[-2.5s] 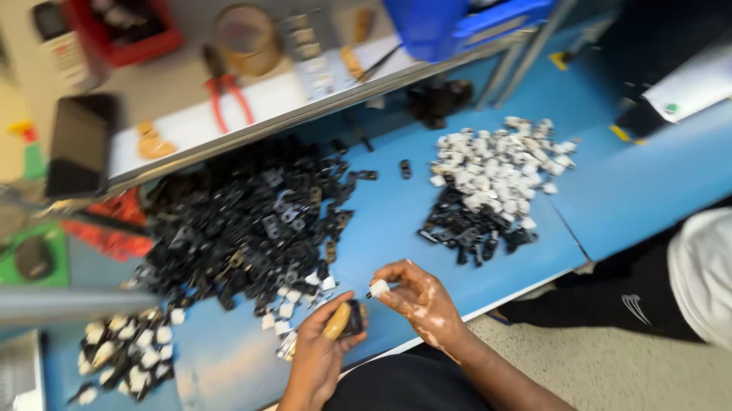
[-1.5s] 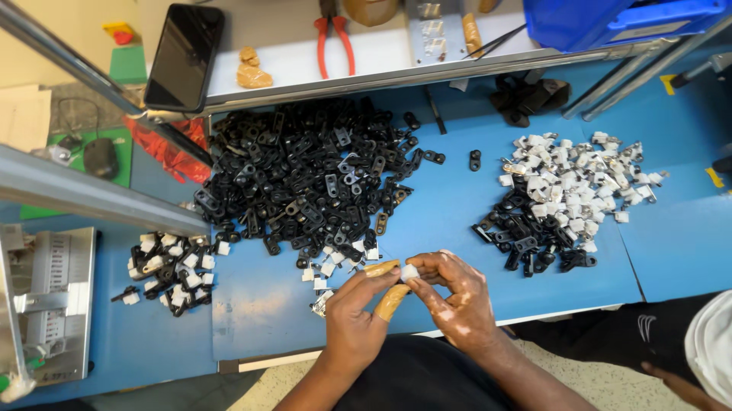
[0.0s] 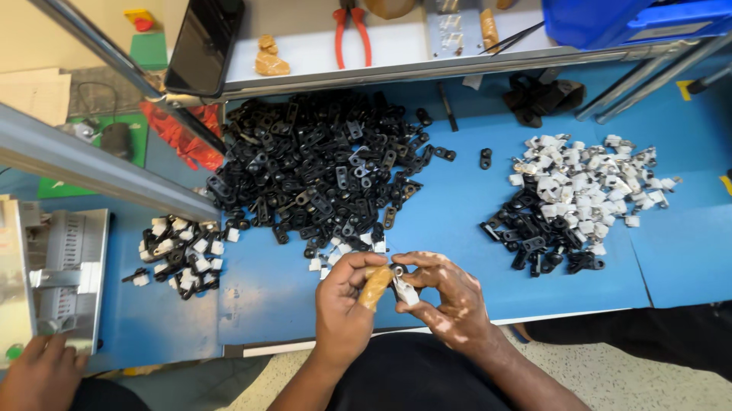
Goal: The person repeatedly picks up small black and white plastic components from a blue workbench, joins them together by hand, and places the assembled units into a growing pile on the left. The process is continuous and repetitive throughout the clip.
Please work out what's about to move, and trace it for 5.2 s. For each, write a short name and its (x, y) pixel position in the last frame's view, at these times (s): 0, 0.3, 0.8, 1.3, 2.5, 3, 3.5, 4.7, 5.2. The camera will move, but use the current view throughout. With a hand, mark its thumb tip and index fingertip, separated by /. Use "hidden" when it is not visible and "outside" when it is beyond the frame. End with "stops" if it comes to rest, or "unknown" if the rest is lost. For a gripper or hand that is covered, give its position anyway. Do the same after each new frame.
black plastic link: (397, 272) (397, 287) (274, 295) hidden hidden hidden hidden hidden hidden
white plastic block with metal tab: (406, 292) (392, 307) (282, 288) hidden hidden hidden hidden hidden hidden
black plastic link: hidden hidden hidden hidden (366, 292) (358, 276) (380, 271) (468, 285) (407, 287)
white plastic block with metal tab: hidden hidden (344, 312) (355, 290) (368, 281) (368, 272) (378, 277) (471, 301) (409, 307)
left hand: (382, 280)/(381, 261) (375, 293)/(372, 276) (272, 297)/(268, 285) (288, 260)/(291, 245) (356, 289)/(362, 278) (349, 284)/(347, 257) (361, 287)/(352, 264) (453, 280)/(450, 259) (396, 299)/(388, 273)
right hand: (397, 307)/(411, 281) (380, 321)/(403, 292) (352, 330)/(348, 293) (359, 300)/(352, 286) (381, 283)/(368, 267) (370, 286)/(369, 259) (369, 296)/(376, 265) (462, 317)/(481, 289) (399, 328)/(416, 296)

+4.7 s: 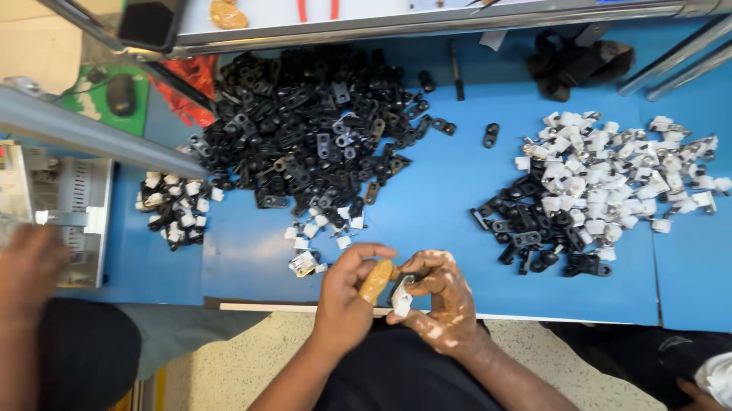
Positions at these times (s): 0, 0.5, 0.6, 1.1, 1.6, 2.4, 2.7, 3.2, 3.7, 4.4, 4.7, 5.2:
black plastic link: (401, 283) (332, 277) (316, 274) hidden hidden hidden hidden hidden hidden hidden hidden hidden
white plastic block with metal tab: (401, 301) (331, 299) (318, 296) hidden hidden hidden hidden hidden hidden hidden hidden hidden
black plastic link: hidden hidden hidden hidden hidden (315, 282) (313, 286) (308, 284) (323, 295) (317, 275) (319, 282) (298, 289)
white plastic block with metal tab: hidden hidden hidden hidden hidden (322, 272) (314, 288) (319, 285) (337, 295) (337, 289) (319, 306) (301, 307)
left hand: (388, 275)/(388, 253) (319, 288)/(320, 260) (308, 287)/(310, 263) (149, 229)/(137, 216) (247, 219)/(244, 214) (305, 270)/(321, 260) (314, 267)/(328, 279) (307, 298)/(309, 266) (315, 290)/(316, 266) (306, 286)/(300, 262) (305, 284)/(301, 265) (294, 276)/(285, 259)
right hand: (389, 316)/(412, 291) (318, 318)/(337, 288) (302, 315)/(316, 284) (316, 270)/(322, 238) (343, 246)/(345, 243) (322, 280)/(326, 262) (325, 295)/(313, 280) (321, 303)/(320, 272) (328, 305)/(347, 284) (323, 298)/(325, 280) (316, 314)/(321, 293) (309, 313)/(309, 290)

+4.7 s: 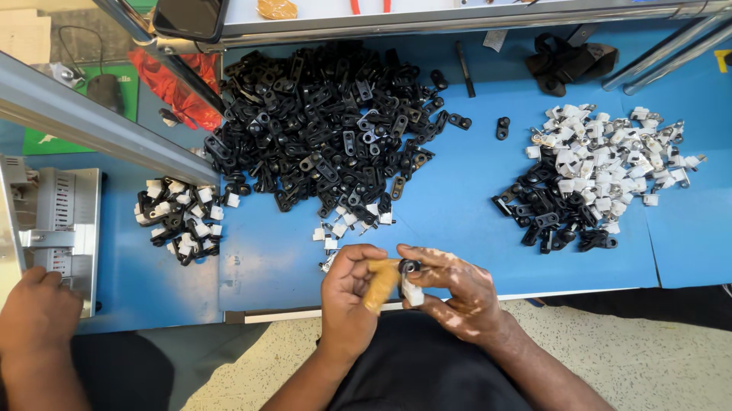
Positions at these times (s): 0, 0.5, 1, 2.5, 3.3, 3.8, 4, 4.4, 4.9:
black plastic link: (408, 268) (388, 278) (368, 287) hidden hidden hidden hidden hidden hidden
white plastic block with metal tab: (413, 292) (394, 296) (373, 305) hidden hidden hidden hidden hidden hidden
black plastic link: hidden hidden hidden (372, 256) (382, 261) (389, 264) (399, 264) (401, 255) (398, 280)
white plastic block with metal tab: hidden hidden hidden (387, 251) (400, 253) (399, 263) (413, 265) (425, 267) (409, 297)
left hand: (394, 273)/(384, 255) (385, 265)/(370, 249) (341, 290)/(342, 271) (368, 272)/(371, 246) (387, 273)/(385, 244) (389, 263)/(382, 243) (389, 282)/(380, 255) (388, 269)/(381, 252) (389, 278)/(380, 254)
right hand: (410, 301)/(413, 279) (396, 303)/(399, 278) (366, 315)/(379, 288) (392, 262)/(389, 243) (405, 267)/(402, 244) (395, 279)/(406, 256) (405, 283)/(415, 253) (398, 272)/(406, 263) (403, 303)/(408, 279)

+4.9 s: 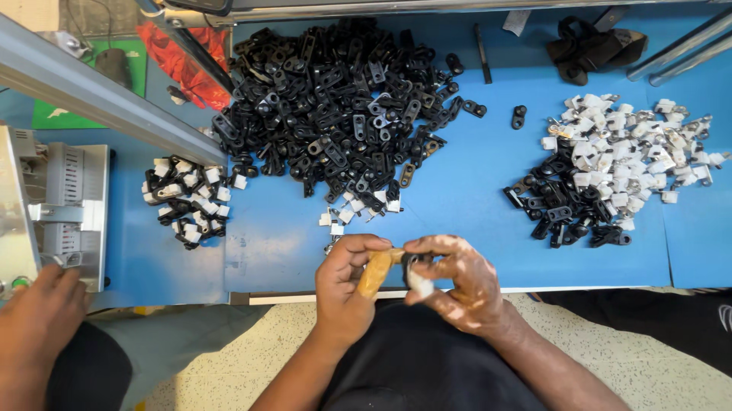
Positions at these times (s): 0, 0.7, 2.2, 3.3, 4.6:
black plastic link: (409, 266) (407, 265) (237, 220) stops
white plastic block with metal tab: (420, 284) (402, 287) (229, 226) stops
black plastic link: hidden hidden (386, 249) (420, 257) (410, 244)
white plastic block with metal tab: hidden hidden (420, 300) (437, 254) (432, 259)
left hand: (397, 265)/(389, 240) (379, 268)/(379, 249) (372, 244)/(380, 229) (414, 269)/(409, 234) (403, 254)/(389, 235)
right hand: (410, 291)/(417, 267) (383, 303)/(408, 273) (421, 313)/(411, 295) (429, 273)/(432, 243) (413, 265)/(419, 247)

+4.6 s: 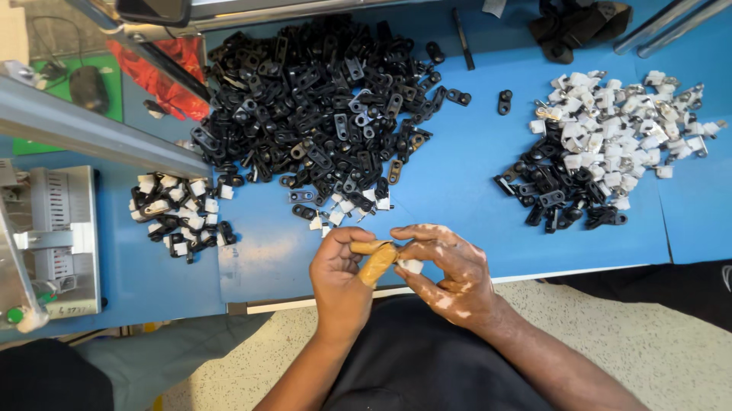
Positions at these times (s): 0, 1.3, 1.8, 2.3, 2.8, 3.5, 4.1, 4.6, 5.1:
black plastic link: (391, 250) (350, 266) (243, 272) (169, 276) stops
white plastic block with metal tab: (412, 266) (349, 288) (239, 286) (164, 285) stops
black plastic link: hidden hidden hidden hidden (365, 230) (394, 251) (393, 249) (408, 244) (417, 277)
white plastic block with metal tab: hidden hidden hidden (382, 205) (443, 240) (421, 242) (413, 244) (417, 240) (429, 268)
left hand: (389, 258)/(373, 240) (342, 277)/(346, 255) (185, 271)/(172, 265) (348, 221)/(346, 201) (367, 242)/(368, 222) (386, 243)/(396, 231) (388, 235)/(400, 241) (403, 256)/(403, 225) (403, 268)/(406, 249)
right hand: (399, 269)/(403, 252) (346, 302)/(359, 267) (365, 253)/(360, 226) (386, 213)/(384, 204) (439, 246)/(437, 235) (423, 251)/(420, 233) (423, 250)/(416, 240) (417, 265)/(422, 227) (425, 280)/(437, 256)

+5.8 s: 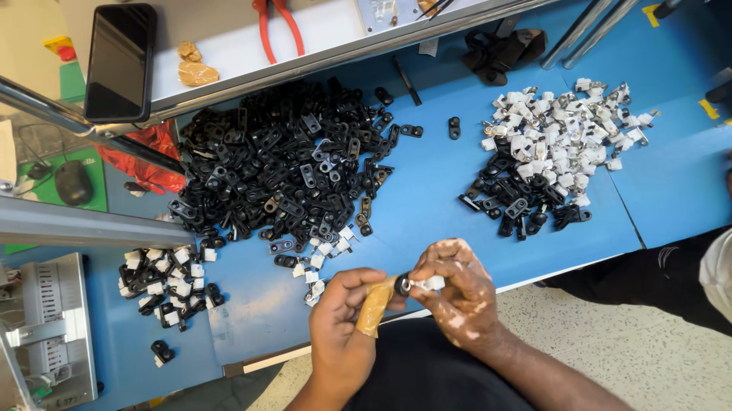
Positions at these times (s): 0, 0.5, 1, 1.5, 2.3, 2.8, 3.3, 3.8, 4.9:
black plastic link: (403, 284) (381, 272) (375, 292) (257, 303) hidden hidden hidden hidden hidden
white plastic block with metal tab: (433, 282) (404, 294) (375, 314) (266, 299) hidden hidden hidden hidden hidden
black plastic link: hidden hidden hidden hidden hidden hidden (348, 285) (372, 297) (367, 304)
white plastic block with metal tab: hidden hidden hidden hidden (377, 247) (379, 270) (394, 260) (383, 285) (378, 298)
left hand: (379, 306)/(379, 280) (389, 289)/(364, 261) (347, 304)/(348, 280) (251, 304)/(251, 296) (306, 251)/(299, 253) (304, 263)/(291, 250) (343, 281)/(345, 267) (358, 292)/(371, 288) (353, 303)/(347, 292)
right hand: (415, 290)/(419, 275) (396, 310)/(396, 278) (363, 334)/(387, 297) (352, 327)/(349, 301) (382, 255)/(375, 239) (373, 277)/(369, 263) (395, 270)/(396, 251) (391, 289)/(384, 271) (381, 306)/(386, 288)

